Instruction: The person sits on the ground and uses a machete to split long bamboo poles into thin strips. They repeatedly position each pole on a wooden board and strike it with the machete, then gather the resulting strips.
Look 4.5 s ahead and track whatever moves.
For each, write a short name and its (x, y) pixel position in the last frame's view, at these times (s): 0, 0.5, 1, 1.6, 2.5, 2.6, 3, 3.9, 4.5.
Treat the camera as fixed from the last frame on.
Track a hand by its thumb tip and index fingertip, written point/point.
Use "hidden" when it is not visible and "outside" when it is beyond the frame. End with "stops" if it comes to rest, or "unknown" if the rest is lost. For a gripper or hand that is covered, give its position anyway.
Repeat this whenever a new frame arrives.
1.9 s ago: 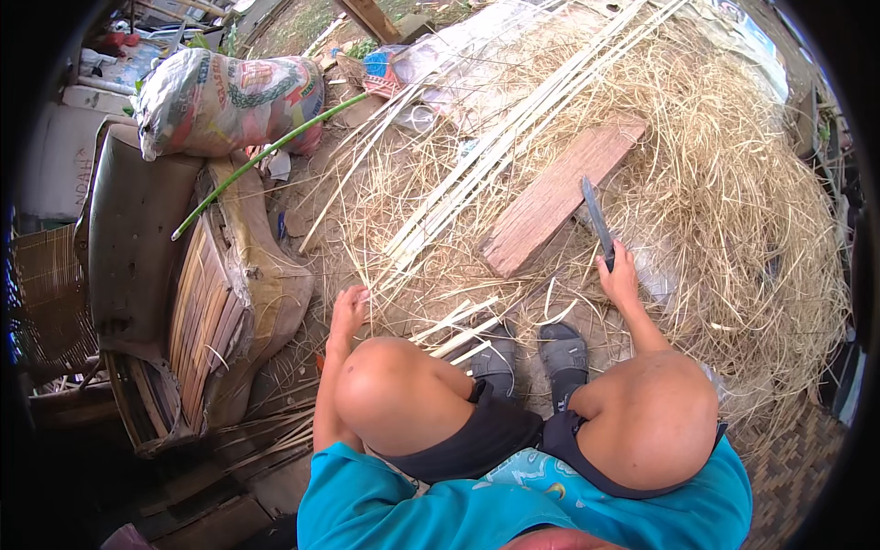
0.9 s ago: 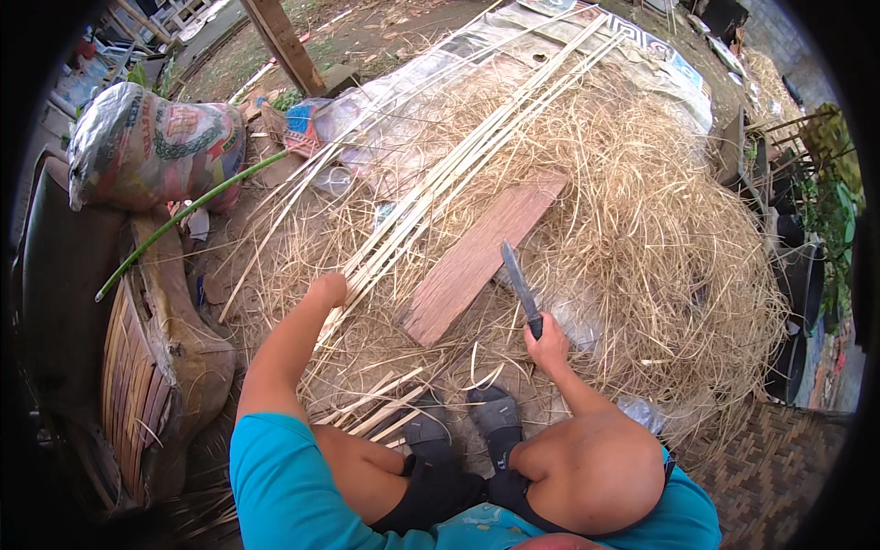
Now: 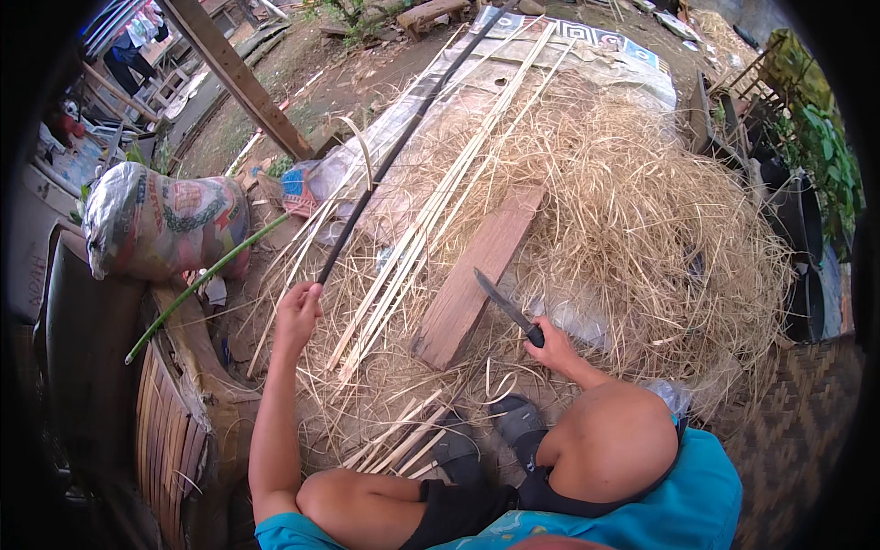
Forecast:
machete with black handle: (510, 308) (469, 396) (444, 361) (459, 313) (466, 289) (427, 384) (410, 443) (499, 319) (491, 319)
long bamboo strip with one dark side: (406, 137) (518, 203) (512, 236) (507, 235) (507, 243) (507, 247) (509, 240) (484, 328) (484, 328)
left hand: (317, 287)/(320, 289) (495, 247)/(483, 258) (508, 235)/(507, 235) stops
right hand: (526, 344)/(534, 321) (478, 409)/(471, 409) (486, 386)/(482, 383) (481, 374)/(480, 367) (474, 386)/(474, 369) (472, 415)/(467, 394) (472, 430)/(471, 426) (510, 353)/(515, 328) (508, 352)/(513, 331)

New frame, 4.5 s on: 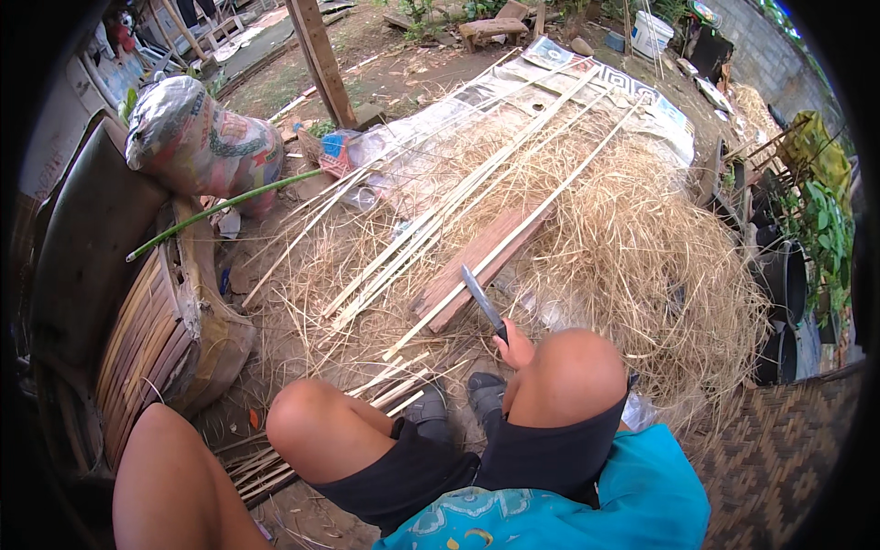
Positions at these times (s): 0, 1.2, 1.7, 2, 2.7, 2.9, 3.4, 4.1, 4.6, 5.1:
machete with black handle: (485, 304) (495, 301) (449, 317) (452, 313) (515, 251) (470, 290) (477, 283) (494, 275) (555, 227) (436, 335)
long bamboo strip with one dark side: (527, 224) (527, 224) (517, 225) (517, 222) (519, 225) (518, 222) (512, 235) (522, 223) (500, 263) (513, 247)
right hand: (495, 338)/(503, 319) (494, 339)/(506, 320) (480, 345)/(482, 325) (487, 325)/(489, 310) (520, 293)/(523, 278) (508, 287)/(510, 278) (498, 309)/(500, 295) (506, 300)/(509, 291) (557, 248)/(563, 248) (503, 293)/(506, 281)

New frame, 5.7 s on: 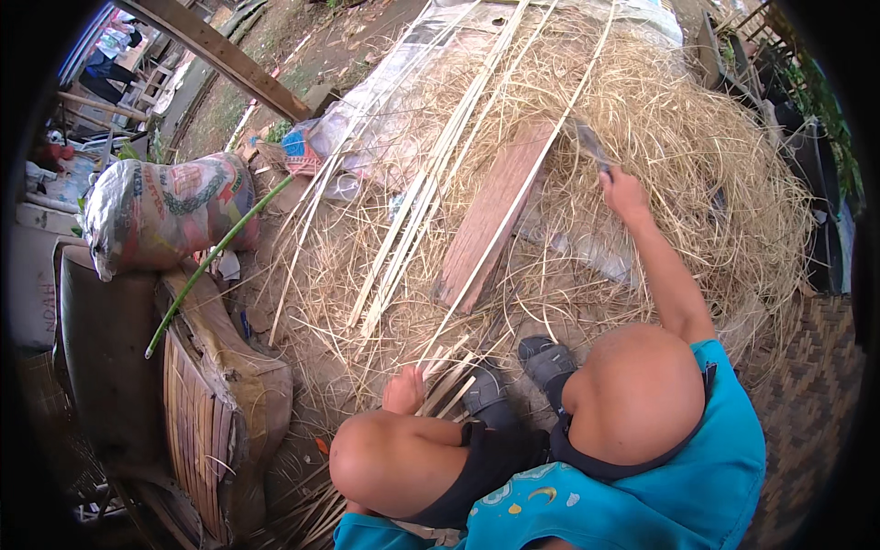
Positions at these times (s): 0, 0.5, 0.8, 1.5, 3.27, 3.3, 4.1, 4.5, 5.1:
machete with black handle: (594, 148) (506, 232) (550, 180) (466, 315) (519, 218) (495, 257) (475, 303) (535, 185) (533, 199)
long bamboo strip with one dark side: (523, 194) (525, 170) (506, 207) (524, 185) (518, 181) (521, 181) (519, 196) (492, 216) (508, 217)
left hand: (419, 370)/(412, 373) (420, 344)/(420, 358) (395, 388)/(393, 400) (428, 343)/(431, 352) (432, 333)/(431, 349) (437, 327)/(437, 345) (446, 339)/(439, 346) (418, 366)/(416, 374) (433, 348)/(434, 357)
right hand: (603, 174)/(609, 174) (521, 271)/(522, 254) (567, 205)/(571, 202) (539, 255)/(541, 239) (547, 230)/(549, 224) (538, 247)/(541, 238) (518, 311)/(516, 294) (552, 218)/(556, 209) (554, 224)/(558, 212)

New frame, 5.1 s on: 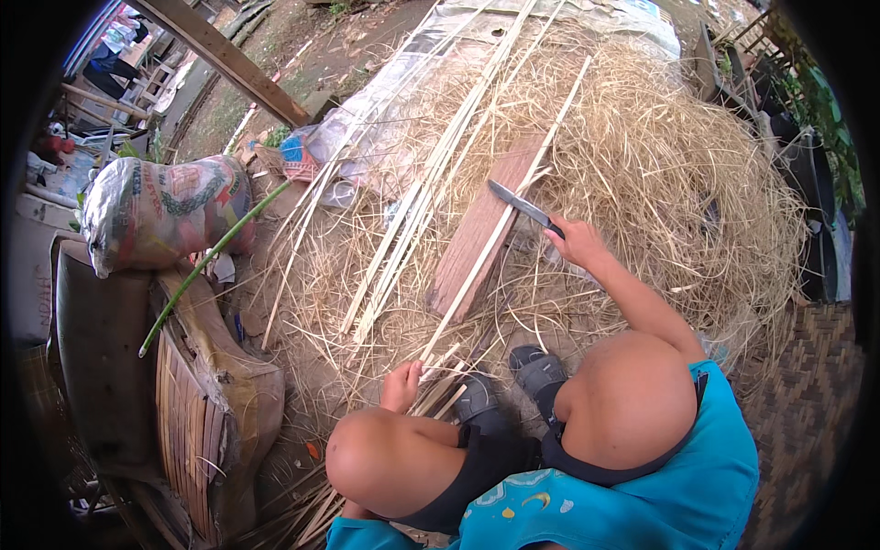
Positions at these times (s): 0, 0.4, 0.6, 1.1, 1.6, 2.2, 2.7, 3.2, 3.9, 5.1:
machete with black handle: (525, 209) (505, 228) (554, 183) (524, 207) (527, 212) (462, 318) (547, 181) (475, 270) (504, 223) (532, 197)
long bamboo strip with one dark side: (500, 227) (493, 230) (489, 243) (491, 238) (490, 255) (489, 225) (474, 262) (475, 251) (461, 283) (455, 297)
left hand: (425, 356)/(426, 365) (417, 362)/(418, 369) (401, 382)/(403, 389) (413, 360)/(416, 377) (407, 377)/(406, 384) (426, 335)/(427, 351) (403, 395)/(402, 414) (428, 352)/(419, 359) (400, 386)/(399, 400) (411, 380)/(410, 388)
right hand: (547, 233)/(550, 222) (551, 219)/(553, 207) (567, 211)/(570, 203) (548, 230)/(552, 215) (548, 238)/(551, 227) (521, 273)/(523, 260) (557, 211)/(564, 206) (504, 302)/(501, 281) (525, 246)/(530, 229) (549, 225)/(554, 218)

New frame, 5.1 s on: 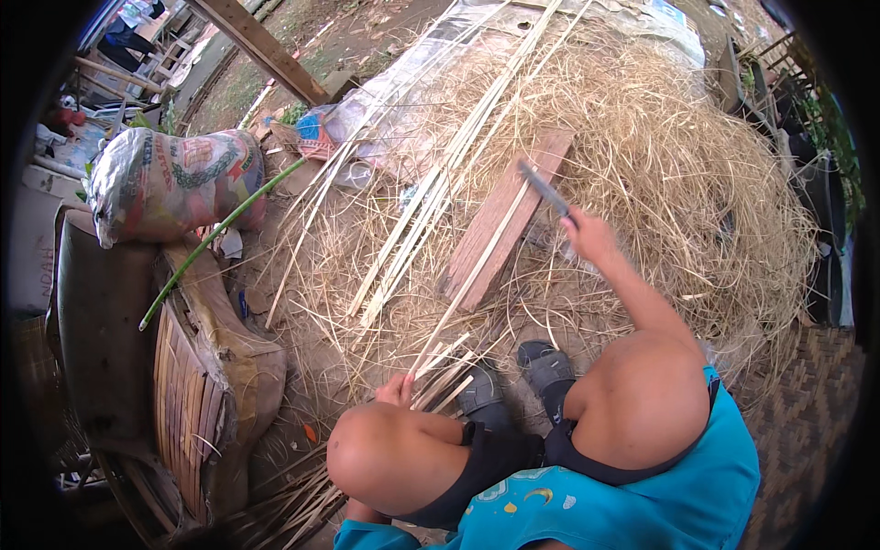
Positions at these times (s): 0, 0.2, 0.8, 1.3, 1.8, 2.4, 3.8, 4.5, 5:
machete with black handle: (547, 192) (536, 197) (475, 303) (556, 188) (521, 218) (541, 224) (533, 245) stops
long bamboo strip with one dark side: (463, 287) (455, 296) (466, 281) (435, 320) (436, 324) hidden hidden hidden hidden
long bamboo strip with one dark side: hidden hidden hidden hidden hidden hidden hidden (437, 121) (409, 113)
thin bamboo strip with one dark side: hidden hidden hidden hidden hidden hidden hidden (450, 140) (450, 166)
left hand: (415, 369)/(412, 377) (406, 376)/(403, 383) (438, 330)/(437, 343) (407, 364)/(403, 378) (429, 334)/(426, 347) (364, 400)/(347, 386) (339, 251)/(335, 244) (356, 244)/(350, 238) (325, 215)/(335, 239)
right hand: (563, 222)/(568, 215) (554, 224)/(559, 218) (536, 265)/(539, 253) (563, 221)/(568, 215) (538, 247)/(542, 237) (559, 253)/(564, 237) (548, 281)/(554, 259) stops

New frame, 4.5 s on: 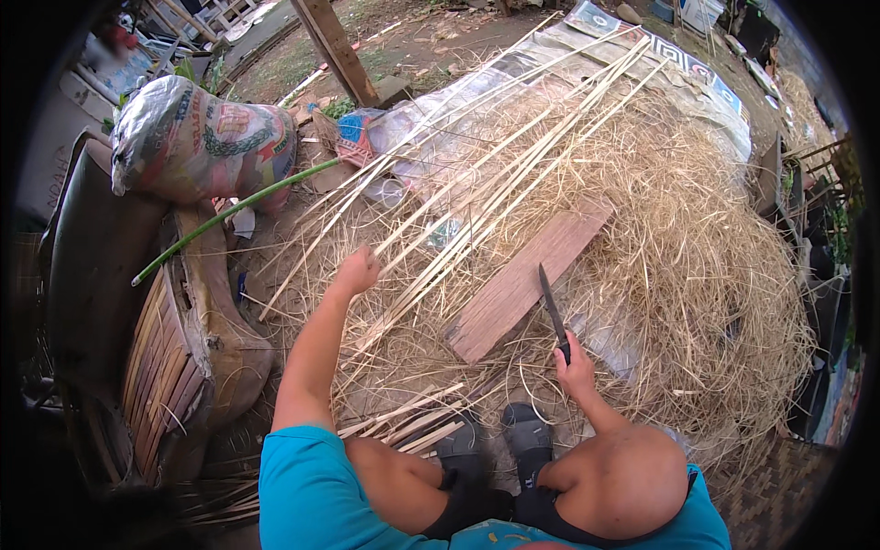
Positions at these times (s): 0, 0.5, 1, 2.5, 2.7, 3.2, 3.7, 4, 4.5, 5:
machete with black handle: (554, 313) (552, 307) (413, 388) (443, 408) (531, 288) (521, 291) (512, 294) (464, 348) (504, 308) (433, 398)
long bamboo strip with one dark side: (488, 158) (470, 149) (541, 117) (580, 247) (576, 245) (570, 244) (564, 247) stops
thin bamboo strip with one dark side: (495, 179) (491, 210) (483, 256) stops
left hand: (375, 259)/(370, 251) (356, 230)/(359, 256) (480, 174)/(480, 188) (586, 245)/(579, 248) (583, 233)/(577, 238) (579, 237)/(574, 245) (581, 239)/(572, 246) (583, 238)/(573, 243) (581, 238)/(571, 243) (575, 245)/(565, 249)
right hand: (559, 351)/(570, 330) (555, 348)/(570, 330) (434, 406)/(441, 407) (505, 428)/(505, 423) (521, 373)/(519, 367) (496, 413)/(486, 394) (504, 389)/(507, 372) (506, 381)/(506, 373) (504, 401)/(500, 377) (483, 426)/(482, 413)

